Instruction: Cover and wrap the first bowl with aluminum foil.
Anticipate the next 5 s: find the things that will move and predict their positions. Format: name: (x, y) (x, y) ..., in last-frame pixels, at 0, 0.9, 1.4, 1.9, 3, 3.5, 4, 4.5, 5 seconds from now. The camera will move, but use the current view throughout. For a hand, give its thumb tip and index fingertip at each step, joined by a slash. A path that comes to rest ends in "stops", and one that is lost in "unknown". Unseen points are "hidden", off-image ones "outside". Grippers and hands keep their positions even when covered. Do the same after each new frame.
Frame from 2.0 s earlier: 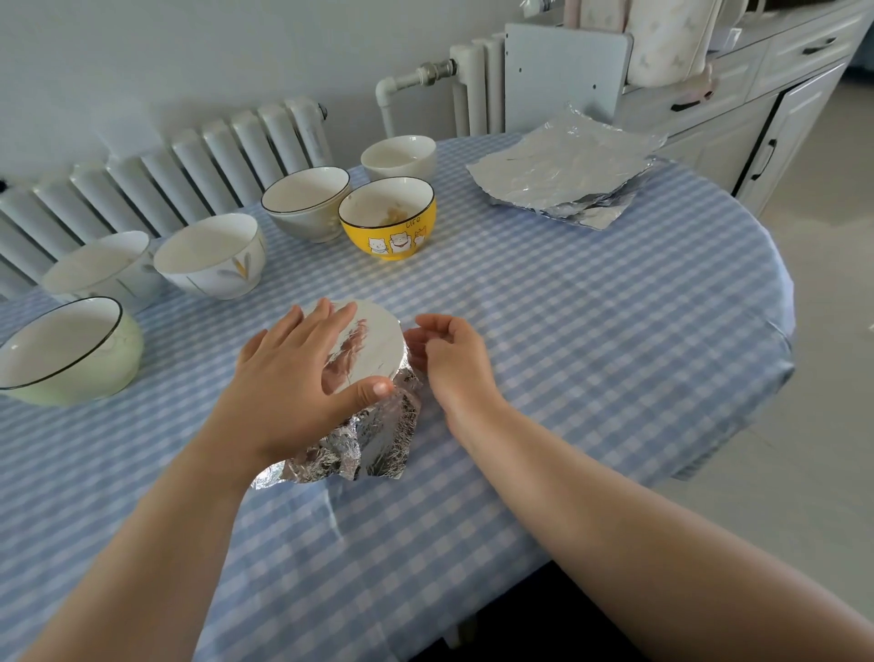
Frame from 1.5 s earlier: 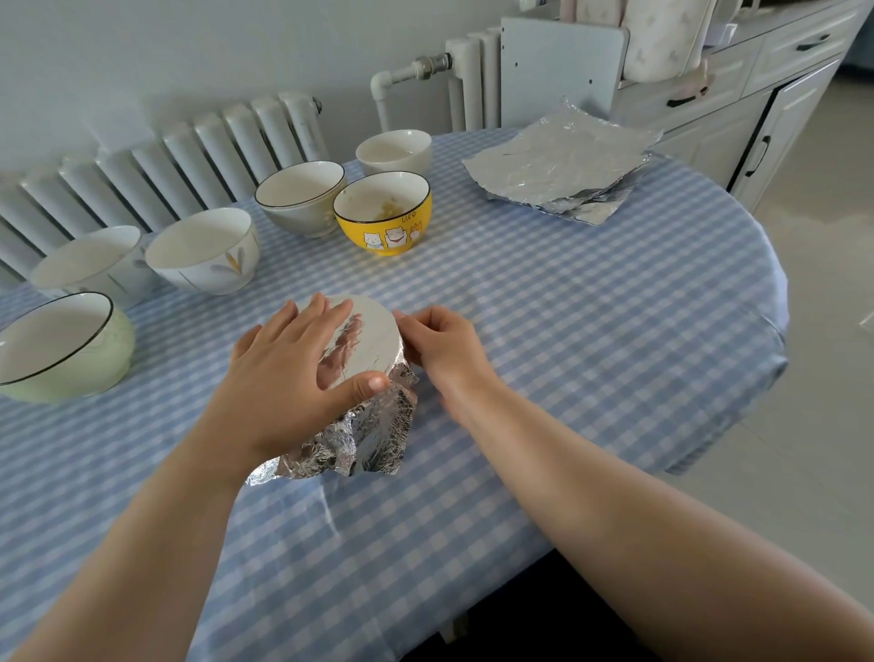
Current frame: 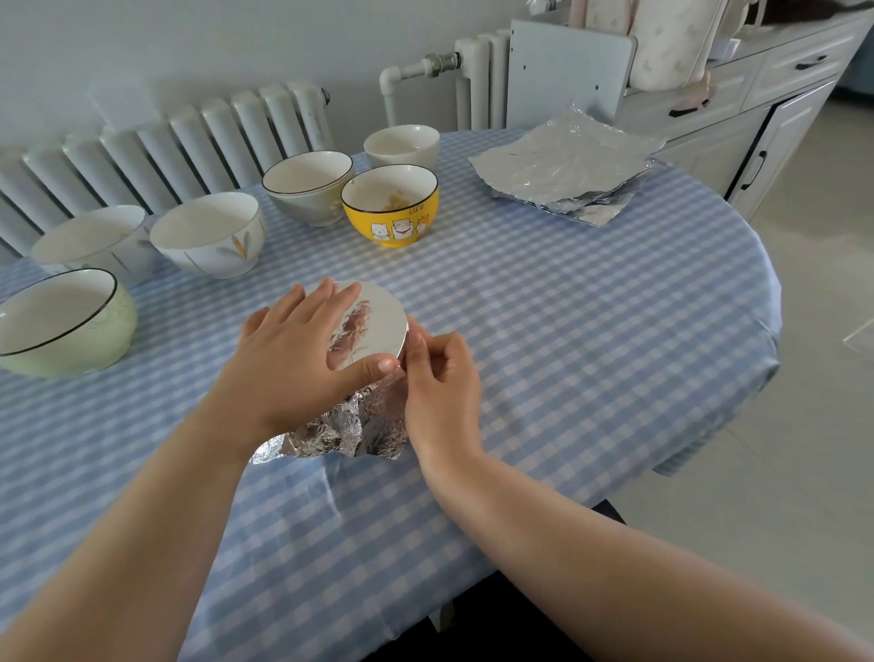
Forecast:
left hand: (391, 358)/(359, 278) (395, 358)/(355, 276) (374, 345)/(344, 275) (376, 356)/(354, 284) stops
right hand: (415, 332)/(412, 354) (388, 331)/(406, 325) (378, 317)/(379, 310) (387, 308)/(383, 309) (402, 351)/(398, 349) (390, 328)/(399, 333) (408, 320)/(402, 343) (410, 321)/(409, 340) (417, 343)/(402, 337)

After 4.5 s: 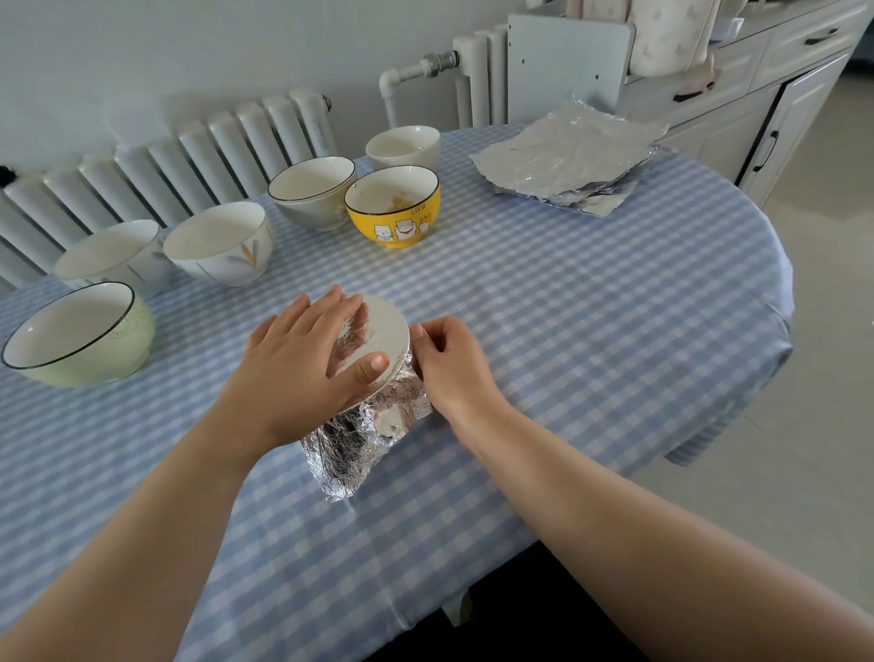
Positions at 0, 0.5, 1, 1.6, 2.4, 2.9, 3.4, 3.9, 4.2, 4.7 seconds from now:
left hand: (381, 354)/(358, 292) (385, 354)/(358, 286) (382, 354)/(355, 284) (388, 349)/(334, 293) (382, 350)/(350, 292) stops
right hand: (414, 320)/(413, 338) (422, 341)/(407, 336) (442, 308)/(425, 312) (385, 315)/(385, 320) (410, 315)/(415, 347) (412, 332)/(402, 334) (427, 346)/(407, 326) (425, 284)/(413, 304) (409, 304)/(415, 345) (412, 322)/(419, 351)

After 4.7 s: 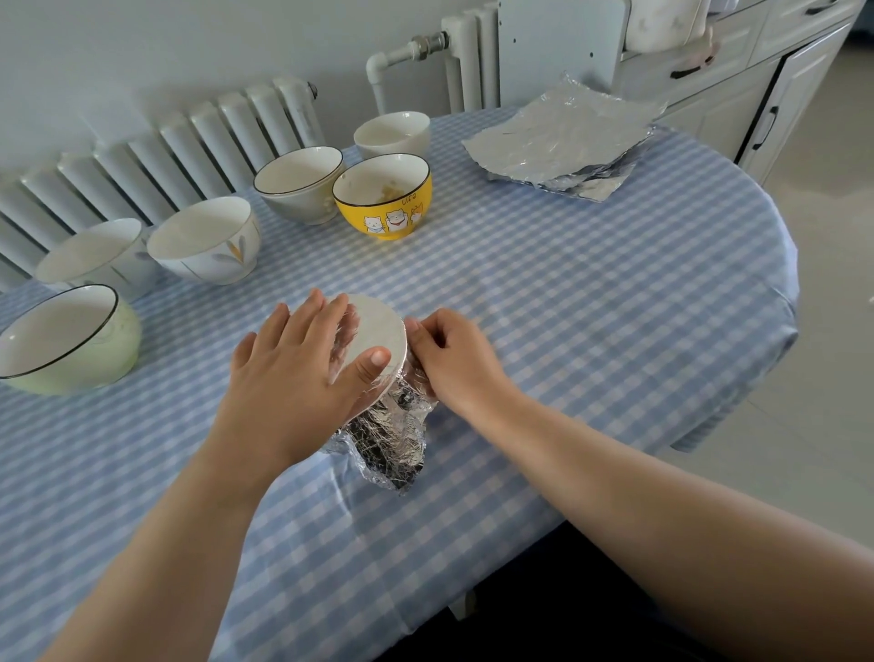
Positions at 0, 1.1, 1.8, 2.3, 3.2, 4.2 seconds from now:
right hand: (406, 317)/(415, 348) (418, 342)/(408, 365) (416, 346)/(398, 367) (429, 345)/(400, 344) (431, 398)/(396, 391) (400, 333)/(378, 350)

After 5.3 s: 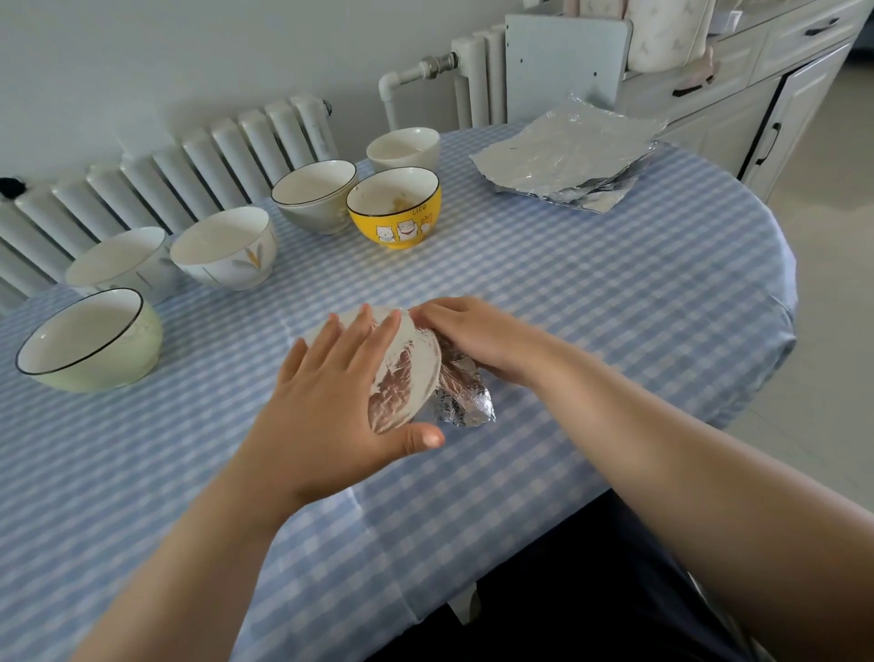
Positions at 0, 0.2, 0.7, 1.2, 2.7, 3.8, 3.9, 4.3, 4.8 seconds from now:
bowl covered with aluminum foil: (388, 374) (388, 372) (375, 367) (376, 368) (367, 347) (370, 350) (369, 349) (367, 345) (367, 342)
left hand: (442, 435)/(395, 302) (445, 432)/(390, 301) (414, 424)/(361, 311) (413, 417)/(359, 309) (416, 381)/(337, 283) (418, 383)/(341, 283) (417, 385)/(341, 284) (422, 371)/(337, 282) (427, 364)/(331, 281)
right hand: (403, 309)/(396, 327) (404, 310)/(393, 322) (421, 318)/(410, 331) (428, 323)/(426, 345) (419, 300)/(408, 318) (429, 339)/(418, 350) (431, 341)/(423, 341) (437, 295)/(421, 321) (426, 301)/(429, 338)

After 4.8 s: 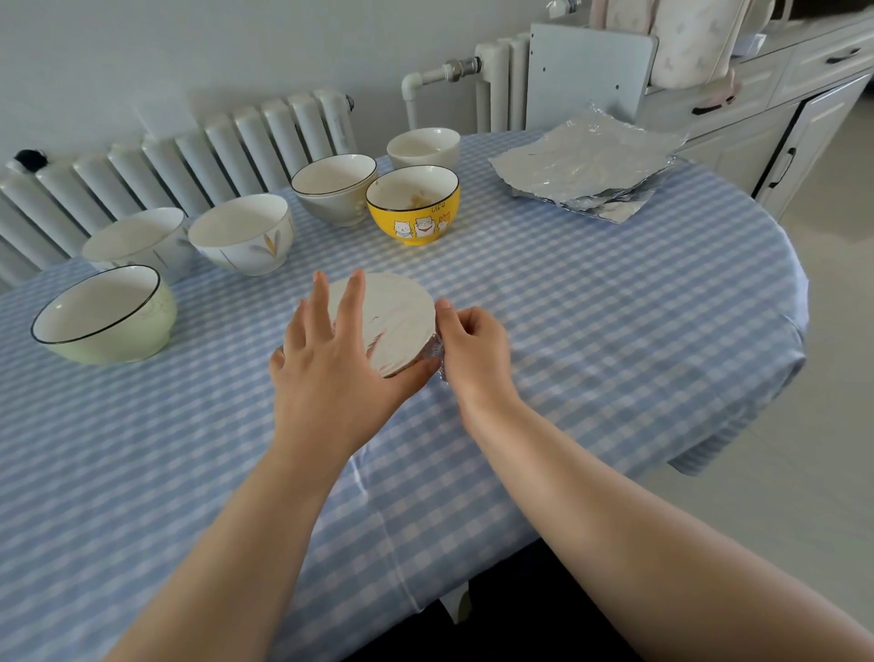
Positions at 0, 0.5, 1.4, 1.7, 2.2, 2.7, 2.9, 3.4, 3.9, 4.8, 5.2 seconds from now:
bowl covered with aluminum foil: (382, 332) (382, 333) (377, 340) (372, 333) (364, 331) (357, 331) (359, 330) (356, 331) (351, 328) (340, 326) (336, 328)
left hand: (442, 357)/(351, 270) (436, 363)/(351, 271) (412, 347)/(379, 261) (419, 349)/(369, 263) (416, 343)/(355, 263) (405, 345)/(336, 263) (407, 343)/(338, 260) (396, 340)/(331, 264) (388, 334)/(318, 262) (363, 333)/(300, 257) (359, 332)/(299, 259)
right hand: (443, 296)/(444, 333) (448, 317)/(442, 305) (442, 299)/(423, 307) (432, 281)/(405, 307) (421, 291)/(414, 313) (420, 300)/(409, 306) (425, 316)/(413, 305) (410, 313)/(409, 305) (396, 321)/(393, 313) (378, 259)/(380, 324) (383, 280)/(383, 308)

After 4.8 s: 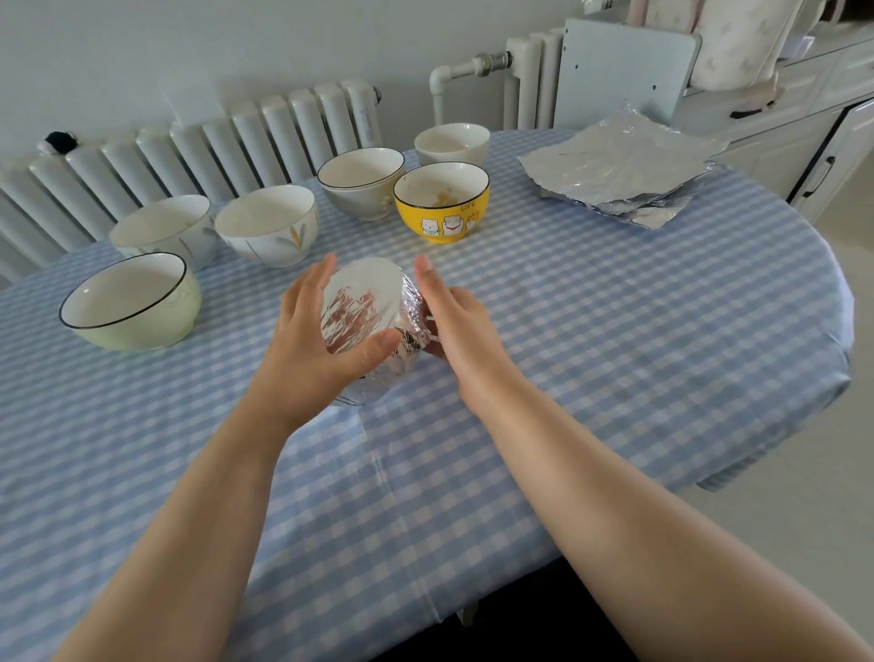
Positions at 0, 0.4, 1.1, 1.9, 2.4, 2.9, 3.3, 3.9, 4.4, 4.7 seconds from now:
bowl covered with aluminum foil: (369, 326) (364, 328) (368, 325) (377, 321) (370, 322) (372, 322) (384, 321) (392, 321) (392, 332) (390, 334)
left hand: (396, 336)/(331, 254) (391, 334)/(329, 255) (399, 313)/(331, 252) (400, 295)/(351, 254) (414, 322)/(343, 253) (410, 319)/(341, 254) (437, 324)/(357, 248) (448, 335)/(375, 247) (325, 262)/(326, 276) (337, 328)/(353, 342)
right hand: (411, 260)/(407, 324) (413, 281)/(412, 308) (392, 296)/(406, 291) (426, 292)/(425, 313) (426, 294)/(421, 311) (432, 308)/(440, 303) (444, 287)/(439, 302) (464, 342)/(444, 326) (438, 308)/(429, 346) (439, 324)/(428, 334)

